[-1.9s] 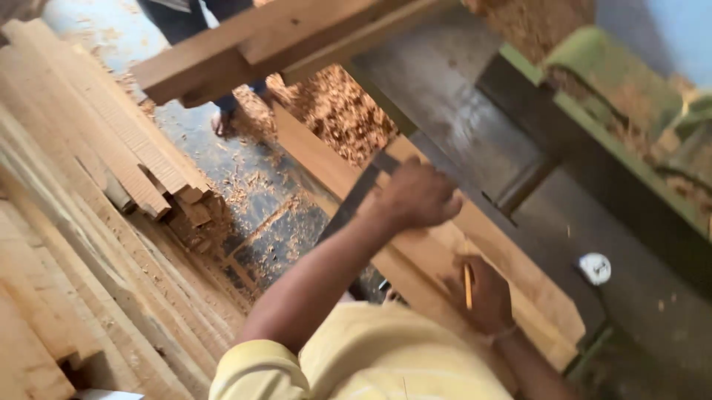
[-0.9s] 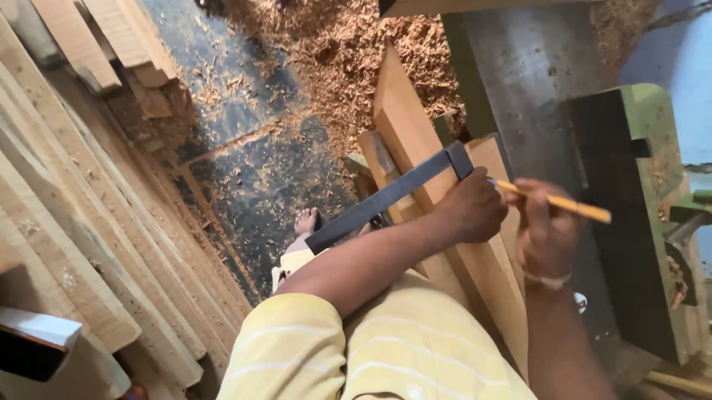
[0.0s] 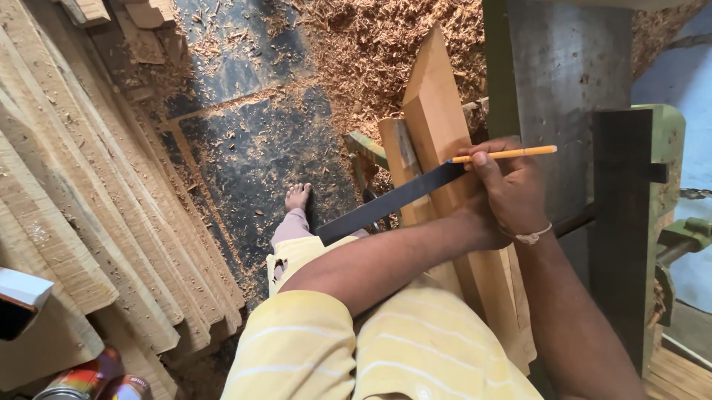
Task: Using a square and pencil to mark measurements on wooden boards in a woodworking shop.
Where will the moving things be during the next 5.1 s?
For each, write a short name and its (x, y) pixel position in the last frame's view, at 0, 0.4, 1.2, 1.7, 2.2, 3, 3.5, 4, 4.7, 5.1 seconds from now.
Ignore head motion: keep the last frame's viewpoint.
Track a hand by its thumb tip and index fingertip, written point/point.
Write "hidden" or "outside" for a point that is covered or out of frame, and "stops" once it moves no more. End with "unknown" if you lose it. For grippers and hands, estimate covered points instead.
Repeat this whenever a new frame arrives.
steel try square: (412, 191) (411, 188) (429, 189) (424, 191) (454, 180) (553, 309) (544, 307) stops
yellow pencil: (503, 154) (501, 148) (525, 146) (518, 145) (594, 312) (498, 343) (516, 378) (568, 391) (582, 348) (581, 333)
left hand: (526, 218)/(530, 200) (529, 214)/(535, 195) (518, 217)/(526, 210) (519, 215)/(525, 202) (582, 234)/(557, 213) (586, 281)/(594, 259) stops
right hand: (477, 152)/(475, 152) (475, 149)/(473, 149) (489, 148)/(487, 149) (485, 144)/(487, 146) (585, 294)/(580, 276) (502, 324)/(507, 317) (530, 362)/(531, 348) (582, 388)/(569, 365) (588, 340)/(585, 332) (582, 325)/(587, 319)

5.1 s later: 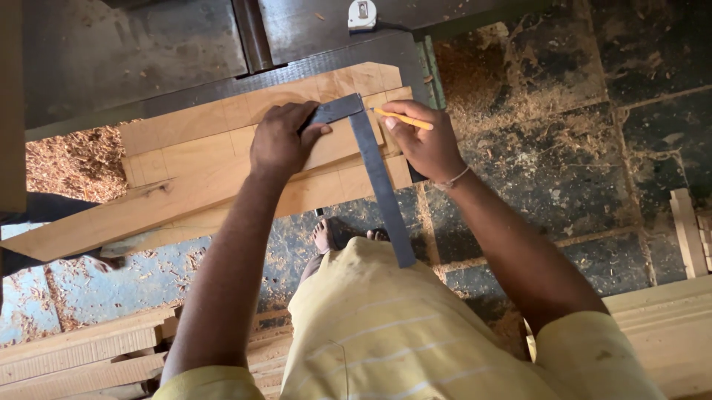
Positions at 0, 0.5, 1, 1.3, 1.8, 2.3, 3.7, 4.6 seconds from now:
steel try square: (374, 161) (373, 163) (373, 160) (372, 161) (414, 100) (482, 35) (499, 24) (526, 173)
yellow pencil: (402, 118) (397, 159) (384, 134) (418, 209) (473, 167) (509, 84) (532, 82) (530, 247)
long wooden beam with pointed end: (198, 191) (198, 191) (198, 191) (198, 191) (209, 218) (197, 234) (218, 227) (232, 193)
left hand: (331, 127)/(316, 105) (329, 130)/(314, 105) (332, 129)/(314, 103) (329, 134)/(312, 108) (309, 198)/(248, 140) (269, 225)/(249, 210) (292, 230)/(255, 192) (294, 170)/(271, 154)
right hand: (387, 122)/(384, 110) (380, 152)/(378, 144) (366, 127)/(373, 124) (401, 206)/(397, 192) (447, 172)/(461, 143) (490, 88)/(506, 66) (517, 89)/(531, 69) (506, 245)/(529, 227)

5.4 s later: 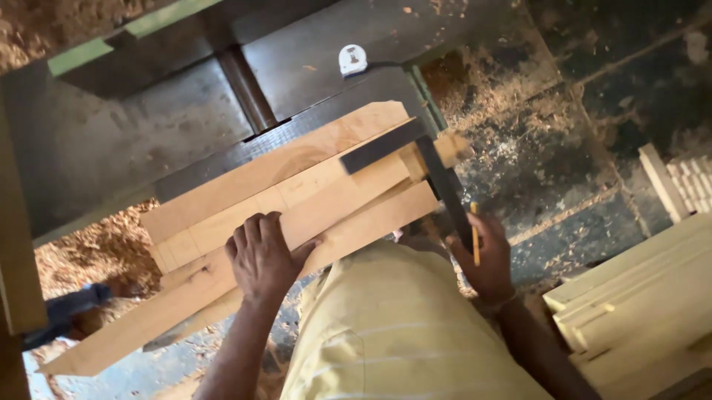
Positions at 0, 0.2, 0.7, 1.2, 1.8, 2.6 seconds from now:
steel try square: (435, 169) (389, 190) (375, 197) (372, 186) stops
yellow pencil: (475, 234) (437, 247) (430, 238) (410, 188) (402, 190) (398, 192)
long wooden beam with pointed end: (234, 267) (221, 271) (224, 253) (242, 209) (254, 191) (257, 189)
left hand: (316, 242)/(273, 214) (336, 230)/(285, 180) (333, 196)/(316, 176) (334, 204)/(322, 181) stops
right hand: (452, 237)/(466, 215) (413, 251)/(427, 226) (415, 247)/(416, 225) (398, 184)/(398, 177) (392, 189)/(393, 180) (387, 193)/(384, 178)

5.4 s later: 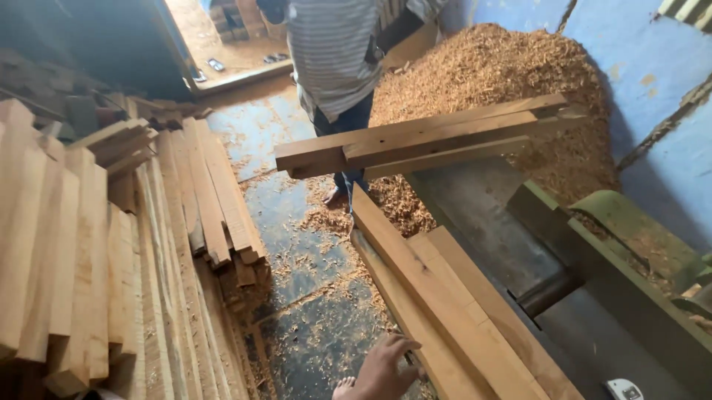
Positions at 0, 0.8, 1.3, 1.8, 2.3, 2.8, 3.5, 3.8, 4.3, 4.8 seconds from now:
yellow pencil: hidden hidden hidden hidden (489, 336) (481, 352) (542, 384) (532, 389) outside outside
long wooden beam with pointed end: (434, 298) (445, 280) (437, 237) (347, 237) (266, 250) (287, 256) (388, 228) (437, 227) (455, 260) (450, 248)
left hand: (419, 365)/(416, 340) (433, 310)/(462, 280) (430, 297)/(412, 248) (326, 253)/(340, 247) (256, 237)/(286, 213) (287, 240)/(297, 236) (344, 203)/(398, 200) (408, 223)/(445, 224) (422, 241)/(463, 245) (416, 244)/(463, 246)

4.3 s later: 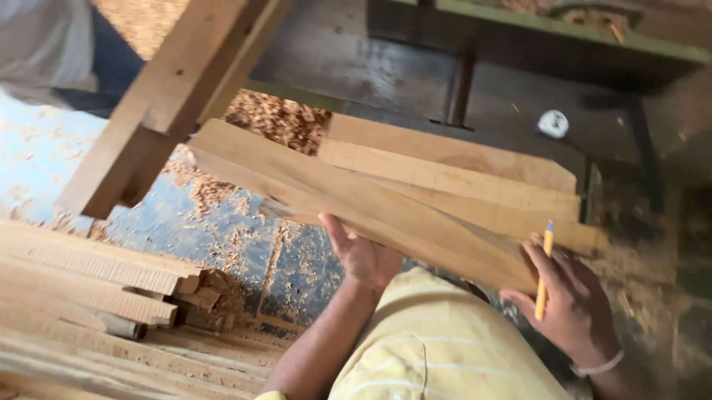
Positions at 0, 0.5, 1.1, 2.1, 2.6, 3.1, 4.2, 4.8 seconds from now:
yellow pencil: (544, 270) (551, 249) (650, 230) (636, 276) (638, 338) (487, 234) (469, 212) (513, 231)
long wooden beam with pointed end: (365, 208) (364, 221) (453, 260) (450, 228) (418, 211) (389, 175) (374, 182) (400, 223)
left hand: (321, 218)/(363, 182) (315, 231)/(362, 187) (297, 273)/(325, 203) (266, 215)/(291, 170) (302, 172)/(350, 143) (333, 157)/(390, 136) (333, 166)/(398, 149) (344, 193)/(399, 164)
right hand: (502, 294)/(527, 241) (509, 280)/(526, 226) (614, 248)/(609, 214) (611, 265)/(620, 259) (626, 317)/(610, 311) (477, 227)/(472, 216) (438, 202)/(439, 200) (497, 244)/(492, 235)

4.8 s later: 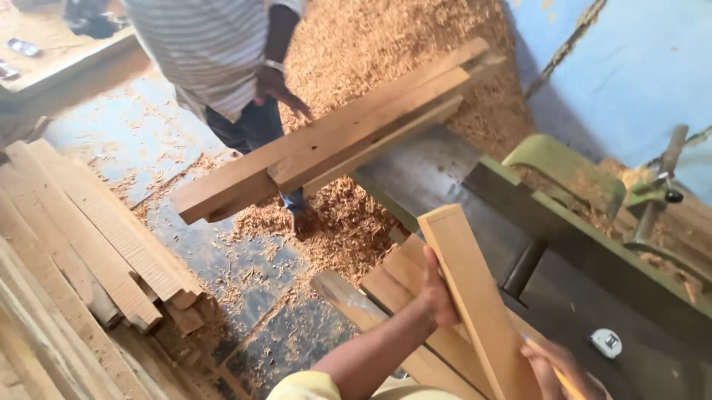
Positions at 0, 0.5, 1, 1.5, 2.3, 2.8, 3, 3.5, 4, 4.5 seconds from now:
yellow pencil: (560, 374) outside outside outside outside outside outside outside outside outside
long wooden beam with pointed end: (478, 306) (491, 301) outside (695, 375) outside stops
wooden beam with grey-stained end: (406, 350) (406, 350) (406, 350) (406, 350) (406, 350) (406, 350) (406, 350) (406, 350) (425, 293) (425, 292)
left hand: (417, 249)/(474, 255) (421, 233)/(465, 242) (466, 299)/(474, 282) (421, 347)/(415, 325) (426, 247)/(426, 240) (379, 186)/(377, 177) (357, 166)/(352, 158) (337, 178)/(330, 170) (338, 186)/(329, 183) (346, 185)/(340, 182)
right hand: (538, 377)/(538, 366) outside outside outside outside outside outside outside outside outside

